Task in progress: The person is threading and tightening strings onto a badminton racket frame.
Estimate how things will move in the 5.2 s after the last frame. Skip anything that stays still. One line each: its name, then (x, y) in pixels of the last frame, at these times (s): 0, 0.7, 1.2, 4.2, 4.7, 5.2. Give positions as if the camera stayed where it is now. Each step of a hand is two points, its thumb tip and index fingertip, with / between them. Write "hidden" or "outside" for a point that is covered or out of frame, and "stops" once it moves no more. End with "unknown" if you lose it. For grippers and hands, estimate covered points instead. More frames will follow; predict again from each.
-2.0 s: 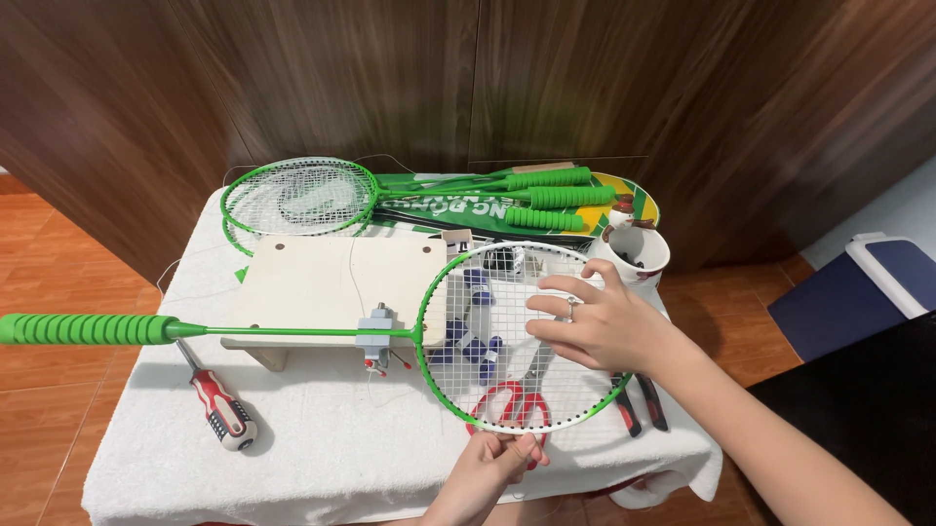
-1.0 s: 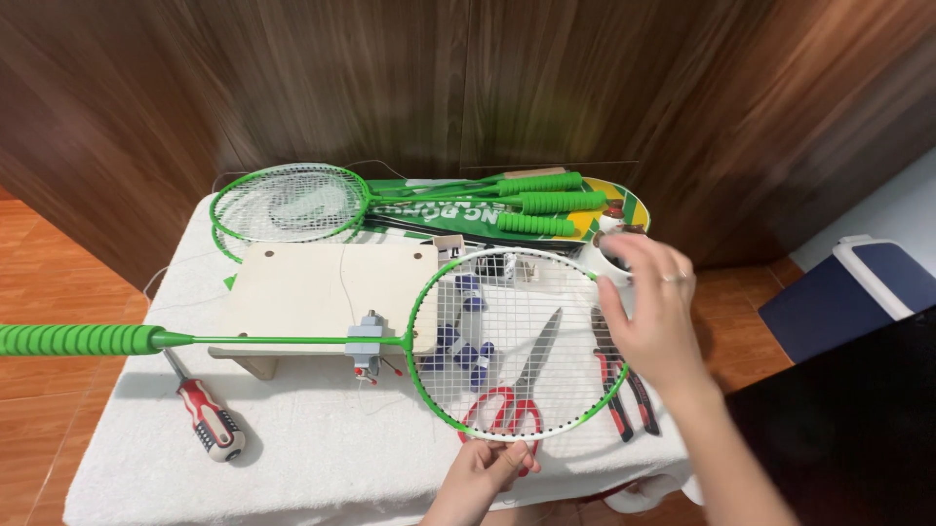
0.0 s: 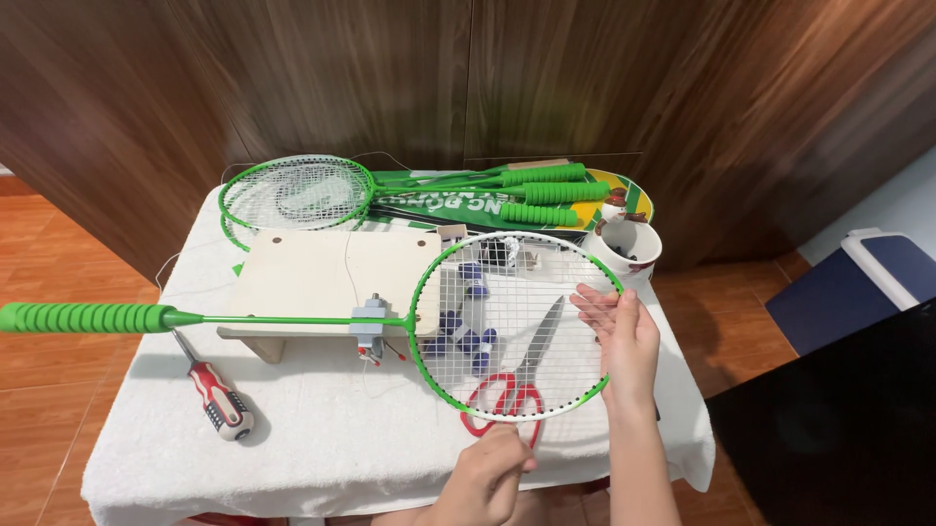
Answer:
thin white racket string: (516, 428) (501, 417) (521, 457) hidden (469, 496) (500, 518)
left hand: (511, 466)/(526, 466) (503, 425)/(509, 446) (523, 519)/(516, 510) unknown
right hand: (631, 293)/(603, 304) (660, 354)/(652, 343) (519, 435)/(507, 435) unknown

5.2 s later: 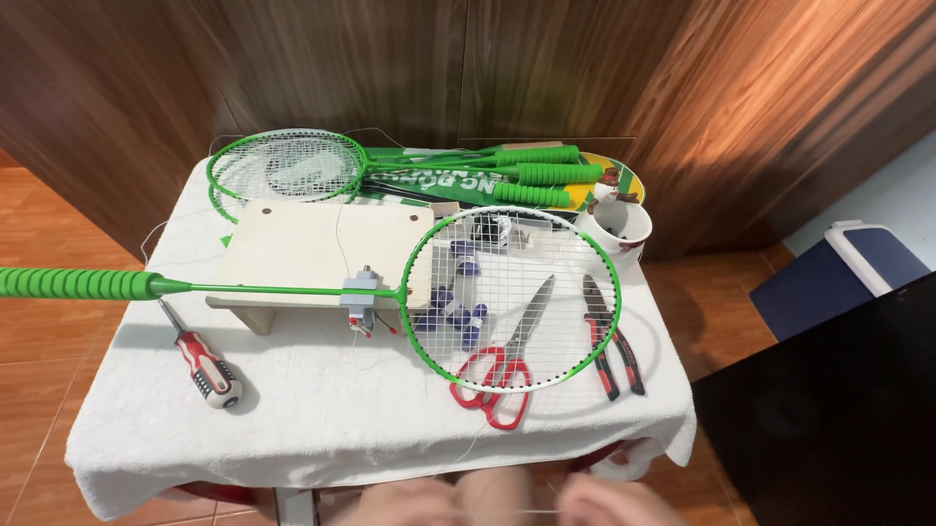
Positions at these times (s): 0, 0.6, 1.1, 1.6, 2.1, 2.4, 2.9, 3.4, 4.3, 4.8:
thin white racket string: (490, 504) (478, 504) (484, 489) (518, 518) (514, 525) (515, 524) (516, 522) (517, 521) stops
left hand: (436, 521)/(446, 511) (347, 475)/(352, 440) unknown
right hand: (577, 519)/(572, 516) (554, 504)/(562, 502) (568, 460)/(557, 471) (547, 438)/(546, 438) (528, 433)/(524, 427) (526, 431)/(524, 425) (524, 431)/(522, 425) (522, 430)/(520, 423) (525, 421)/(521, 416) (524, 415)/(521, 411)

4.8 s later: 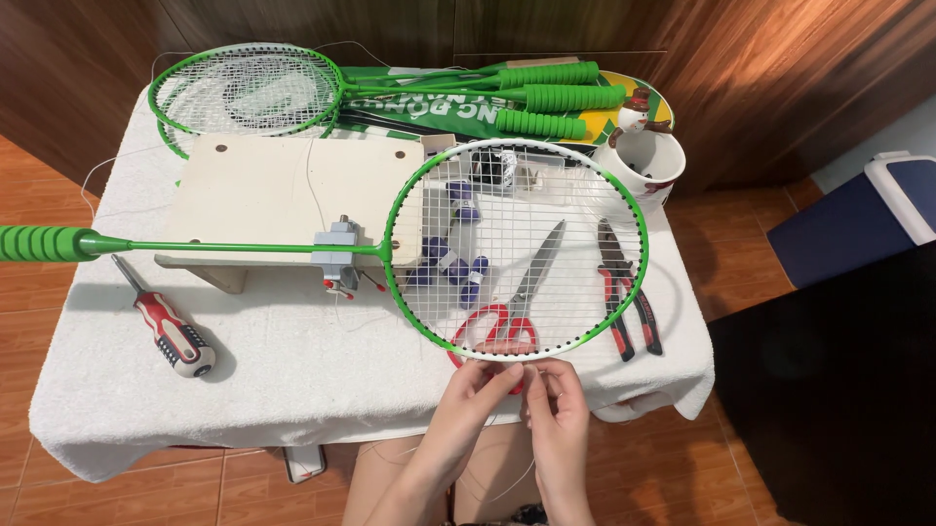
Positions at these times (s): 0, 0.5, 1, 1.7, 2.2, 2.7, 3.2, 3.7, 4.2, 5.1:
thin white racket string: (522, 476) (523, 482) (438, 460) (437, 454) (436, 452) (439, 454) (433, 446) (435, 442) (436, 437) (444, 441)
left hand: (514, 371)/(524, 352) (527, 362)/(536, 348) (527, 349)/(535, 348) (528, 354)/(537, 367) (527, 351)/(529, 345) (528, 351)/(527, 343) (526, 350)/(535, 343) (524, 347)/(539, 345) (533, 339)/(539, 331) (530, 326)/(535, 330)
right hand: (532, 374)/(528, 369) (533, 377)/(527, 375) (537, 377)/(529, 372) (540, 373)/(529, 383) (540, 378)/(531, 388) (541, 378)/(531, 382) (540, 369)/(535, 373) (538, 384)/(530, 383) (537, 373)/(527, 374) (541, 374)/(536, 367)

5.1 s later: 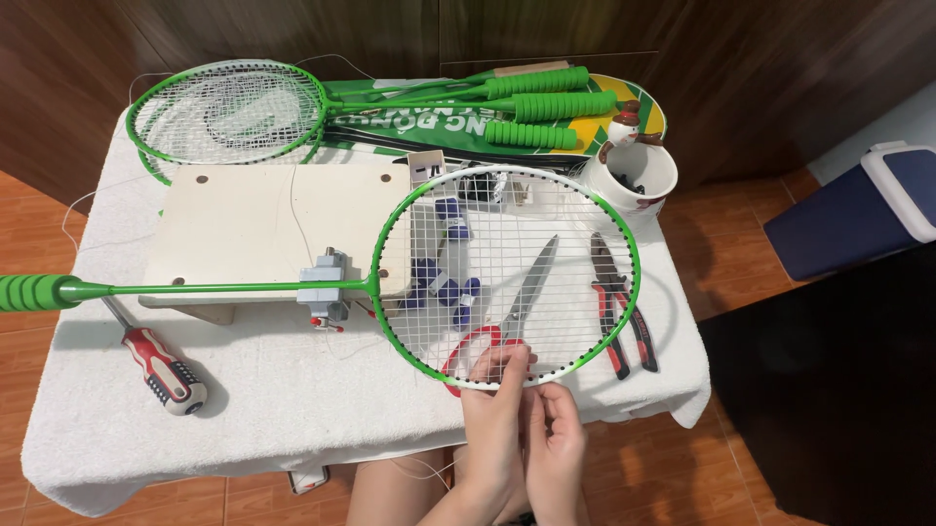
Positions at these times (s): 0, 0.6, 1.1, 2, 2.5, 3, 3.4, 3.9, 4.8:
thin white racket string: (436, 472) (435, 479) (435, 472) (434, 464) (433, 463) (433, 463) (432, 459) (430, 461) (522, 449)
left hand: (518, 355)/(524, 357) (518, 356)/(522, 349) (527, 354)/(534, 347) (521, 345)/(526, 343) (519, 355)/(531, 338) (516, 356)/(530, 345) (518, 352)/(529, 343) (519, 355)/(530, 339) (523, 352)/(534, 338)
right hand: (532, 398)/(527, 389) (535, 395)/(544, 388) (538, 396)/(546, 389) (535, 390)/(554, 387) (534, 391)/(557, 391) (533, 391)/(555, 389) (539, 388)/(559, 384) (538, 389)/(565, 382) (534, 329)/(539, 321)

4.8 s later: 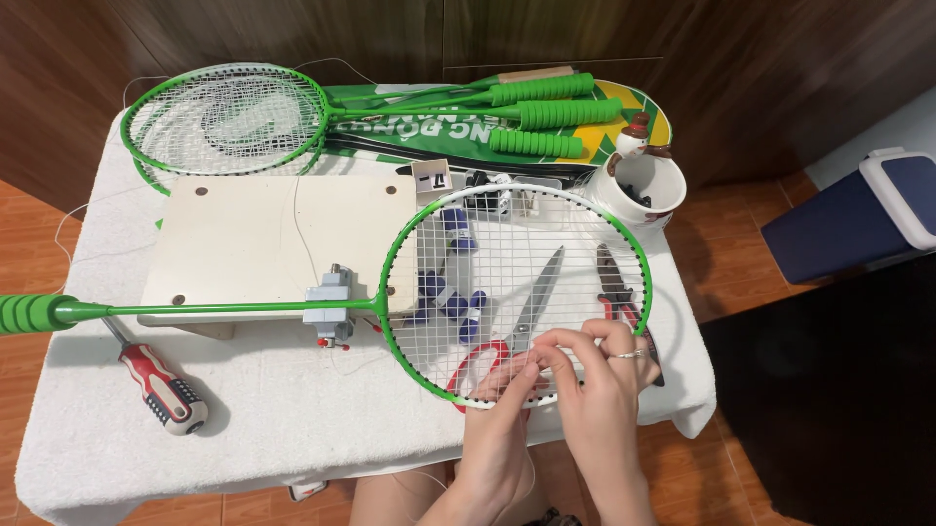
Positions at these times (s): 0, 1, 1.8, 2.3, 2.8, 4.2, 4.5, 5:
thin white racket string: (531, 475) (545, 469) (527, 447) (527, 439) (526, 446) (527, 456) stops
left hand: (530, 372)/(541, 356) (526, 364)/(538, 361) (523, 401)/(533, 340) (509, 391)/(535, 336) (510, 389)/(538, 337) (497, 394)/(536, 355) (501, 394)/(538, 354) (492, 390)/(539, 351)
right hand: (543, 351)/(548, 342) (542, 372)/(540, 351) (544, 368)/(541, 347) (555, 369)/(578, 358) (550, 409)/(545, 398) (551, 382)/(543, 353) (550, 380)/(545, 353) (592, 405)/(608, 403)

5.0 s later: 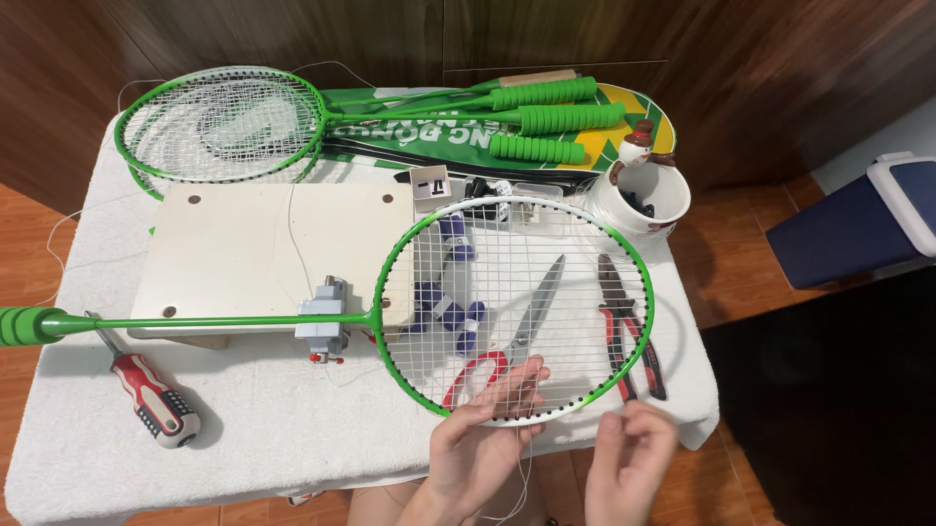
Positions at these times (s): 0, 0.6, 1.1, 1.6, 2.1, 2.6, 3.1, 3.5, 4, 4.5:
thin white racket string: (524, 476) (520, 469) (523, 467) (523, 462) (537, 420) (537, 419) (539, 421) (540, 423) (528, 458) (527, 449)
left hand: (487, 407)/(537, 364) (485, 396)/(533, 366) (462, 398)/(508, 343) (475, 400)/(523, 355) (530, 430)/(547, 426) (536, 426)/(550, 434) (536, 426)/(549, 435) (531, 433)/(544, 422) (510, 355)/(533, 346) (524, 352)/(539, 359)
right hand: (590, 420)/(607, 419) (538, 433)/(525, 440) (578, 422)/(612, 427) (544, 389)/(566, 388) (544, 385)/(565, 375) (542, 383)/(563, 372) (543, 373)/(575, 352) (537, 366)/(574, 351) (573, 384)/(600, 376) (607, 386)/(622, 374)

